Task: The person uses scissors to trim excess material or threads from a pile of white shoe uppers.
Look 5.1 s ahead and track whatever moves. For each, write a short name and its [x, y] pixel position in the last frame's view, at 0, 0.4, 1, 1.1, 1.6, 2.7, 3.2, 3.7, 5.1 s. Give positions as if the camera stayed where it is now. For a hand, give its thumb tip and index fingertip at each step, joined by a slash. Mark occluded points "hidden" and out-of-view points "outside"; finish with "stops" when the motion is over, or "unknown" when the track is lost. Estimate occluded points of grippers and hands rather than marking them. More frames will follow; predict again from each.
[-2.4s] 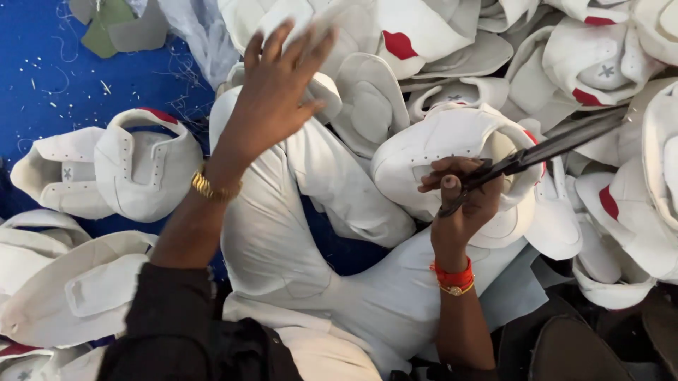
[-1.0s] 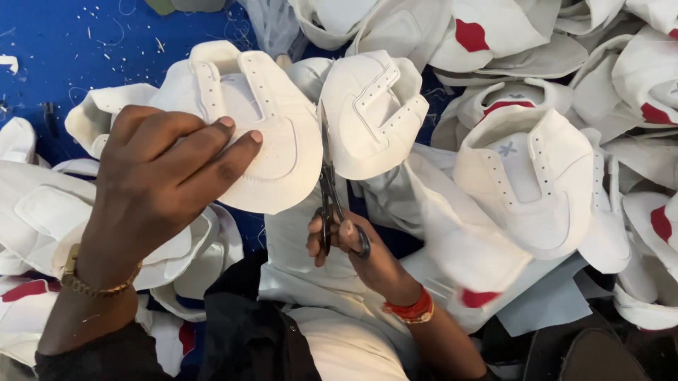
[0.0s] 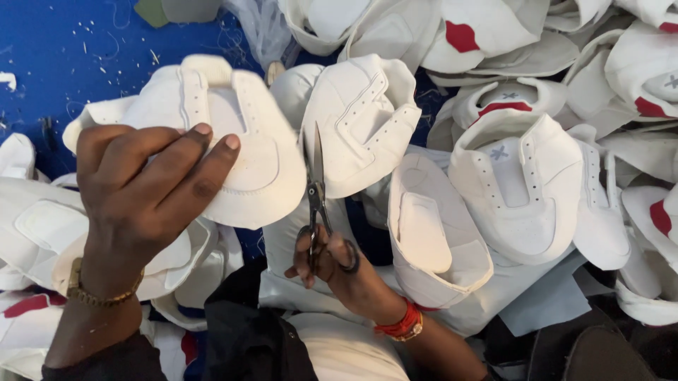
black metal scissors: [316, 194] [301, 214] [448, 171] [453, 180] [374, 211] [358, 225] [357, 224] [350, 225] [353, 211]
white shoe upper with red heel: [217, 143] [178, 110] [337, 149] [336, 135] [336, 128] [342, 118] [345, 120] [344, 119] [338, 126]
left hand: [227, 167]/[234, 147] [196, 135]/[166, 104] [300, 177]/[310, 166] [299, 185]/[321, 176] [300, 183]/[313, 164] [335, 149]/[327, 150] [334, 166]/[336, 155] [326, 155]/[325, 155] [236, 139]/[236, 130]
right hand: [345, 236]/[302, 246] [316, 259]/[310, 262] [417, 202]/[400, 195] [434, 209]/[417, 201] [379, 262]/[354, 248] [379, 269]/[349, 267] [368, 266]/[345, 266] [365, 273]/[342, 275] [358, 257]/[339, 260]

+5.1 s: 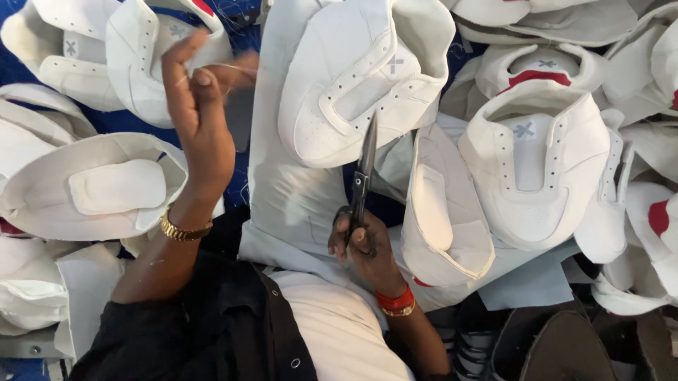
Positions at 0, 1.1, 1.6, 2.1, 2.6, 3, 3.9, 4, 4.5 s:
black metal scissors: [361, 180] [361, 191] [341, 189] [334, 183] [322, 173] [316, 170] [387, 172] [383, 177] [378, 178]
white shoe upper with red heel: [362, 79] [345, 72] [347, 72] [356, 72] [349, 74] [347, 75] [384, 95] [395, 105] [385, 83]
left hand: [233, 81]/[231, 67] [319, 166]/[324, 145] [319, 113]/[322, 110] [311, 92]/[306, 97] [304, 89]/[298, 87] [293, 85]/[289, 94] [337, 116]/[335, 66] [338, 111]/[347, 72] [338, 147]/[352, 116]
right hand: [363, 232]/[339, 229] [364, 246]/[336, 229] [361, 236]/[329, 237] [354, 229]/[327, 236] [348, 216]/[318, 228] [337, 213]/[310, 225] [365, 211]/[354, 211] [362, 210]/[352, 211] [356, 214]/[350, 212]

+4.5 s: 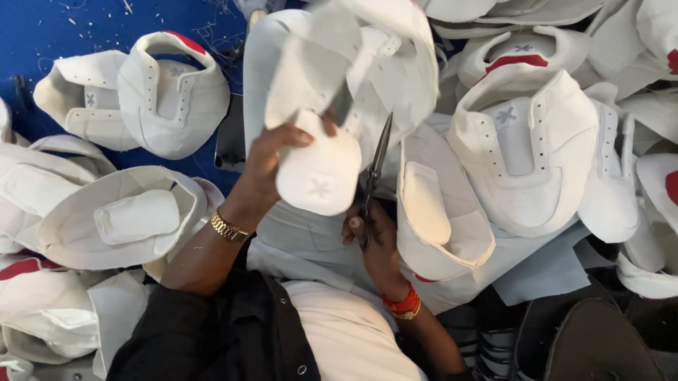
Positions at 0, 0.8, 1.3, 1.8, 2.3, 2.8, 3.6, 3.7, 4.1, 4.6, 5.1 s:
black metal scissors: [372, 180] [353, 202] [376, 217] [354, 221] [357, 209] [385, 166] [358, 173] [360, 171] [334, 185] [323, 182] [319, 177]
white shoe upper with red heel: [350, 85] [81, 65] hidden hidden hidden hidden hidden hidden hidden hidden hidden
white shoe upper with red heel: hidden [388, 79] [401, 79] [407, 40] [319, 15] [246, 10] [307, 64] [312, 69] [310, 69] [309, 69] [304, 67]
left hand: [312, 147]/[325, 119] [93, 125]/[91, 48] [406, 48]/outside [395, 52]/outside [285, 45]/outside [232, 63]/outside [294, 130]/[284, 106] [314, 141]/[315, 118] [306, 115]/[305, 115] [299, 107]/[289, 106] [288, 89]/[278, 82]
right hand: [354, 217]/[349, 216] [339, 232]/[348, 225] [351, 239]/[358, 236] [340, 252]/[347, 240] [386, 261]/[329, 258] [373, 221]/[352, 217] [374, 219]/[342, 220] [376, 217]/[343, 220] [357, 227]/[330, 235] [337, 225]/[321, 235] [333, 222]/[317, 231]

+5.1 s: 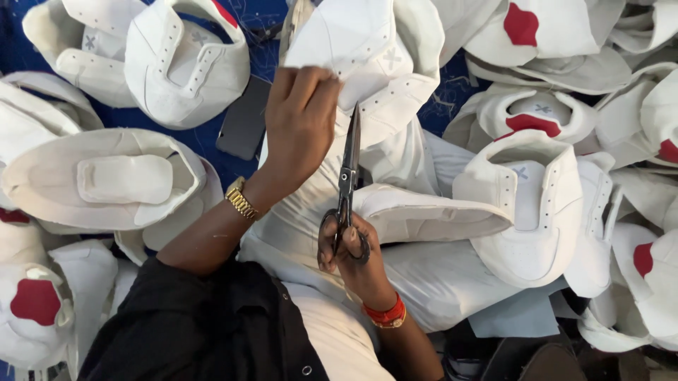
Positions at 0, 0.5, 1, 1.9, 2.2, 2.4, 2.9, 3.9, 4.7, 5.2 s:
black metal scissors: [346, 180] [334, 173] [351, 173] [404, 206] [411, 191] [407, 194] [422, 204] [372, 203] [336, 188] [341, 180]
white shoe upper with red heel: [366, 69] [370, 72] [363, 72] [401, 113] [420, 124] [421, 131] [420, 132] [359, 96] stops
left hand: [341, 85]/[335, 76] [329, 82]/[322, 86] [281, 66]/[273, 50] [348, 157]/[375, 118] [350, 161]/[395, 132] [354, 166]/[403, 139] [357, 163]/[405, 135] [331, 161]/[334, 138] [326, 122]/[319, 117] [316, 103]/[319, 86]
right hand: [356, 230]/[330, 232] [356, 216]/[323, 227] [350, 221]/[329, 223] [370, 240]/[407, 234] [388, 223]/[417, 225] [389, 222]/[418, 225] [403, 226]/[426, 233] [363, 251]/[347, 235] [349, 233]/[327, 243] [358, 225]/[328, 231]

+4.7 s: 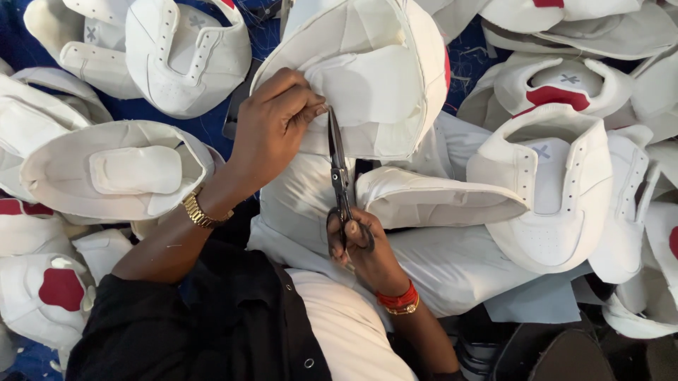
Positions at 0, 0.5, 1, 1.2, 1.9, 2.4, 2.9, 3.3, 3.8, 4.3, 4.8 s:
black metal scissors: [339, 177] [343, 169] [332, 163] [331, 159] [356, 183] [568, 229] [548, 208] [396, 173] [397, 247] [373, 227] [399, 222]
white shoe upper with red heel: [358, 83] [360, 80] [360, 82] [359, 84] [363, 82] [478, 128] [481, 69] outside outside [508, 11] [364, 1]
left hand: [323, 108]/[315, 103] [310, 89]/[312, 70] [302, 88]/[302, 88] [298, 92]/[301, 92] [324, 72]/[316, 51] [439, 183]/[460, 109] [455, 120]/[494, 109] [375, 102]/[434, 14] [407, 140]/outside [432, 181]/[474, 4] [286, 6]/outside
right hand: [353, 224]/[333, 234] [360, 216]/[331, 221] [348, 207]/[324, 215] [346, 207]/[325, 216] [338, 230]/[339, 226] [481, 202]/[502, 205] [478, 212]/[484, 203] [383, 216]/[400, 204] [437, 317]/[377, 287] [375, 292]/[363, 278] [377, 280]/[372, 259]

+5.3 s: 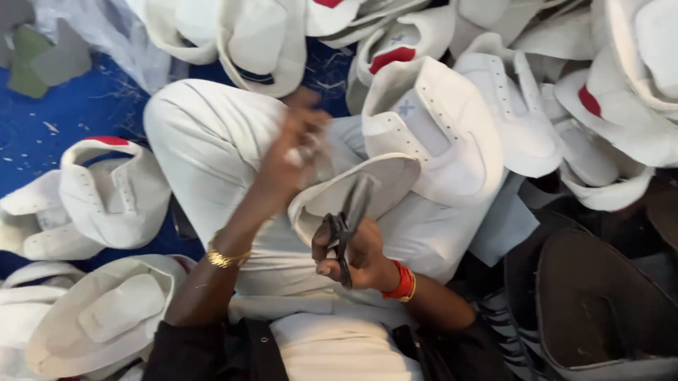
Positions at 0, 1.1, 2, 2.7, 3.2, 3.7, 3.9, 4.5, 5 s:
black metal scissors: [347, 222] [373, 230] [373, 197] [314, 196] [298, 198] [282, 212] [283, 209] [281, 215] [276, 210]
white shoe upper with red heel: [355, 193] [296, 179] [213, 146] [210, 134] [211, 126] [209, 124] [205, 124] [204, 124] [201, 131]
left hand: [309, 142]/[310, 109] [239, 177]/[278, 153] [190, 142]/[183, 118] [173, 189]/[184, 167] [243, 163]/[240, 165] [220, 152]/[208, 157] [221, 155]/[205, 162] [209, 157]/[189, 159] [226, 163]/[200, 161]
right hand: [320, 268]/[323, 239] [406, 275]/[366, 269] [384, 247]/[364, 248] [328, 245]/[325, 245] [317, 237]/[310, 242] [311, 241]/[303, 259] [313, 229]/[303, 254] [305, 247]/[305, 259] [303, 237]/[294, 256]

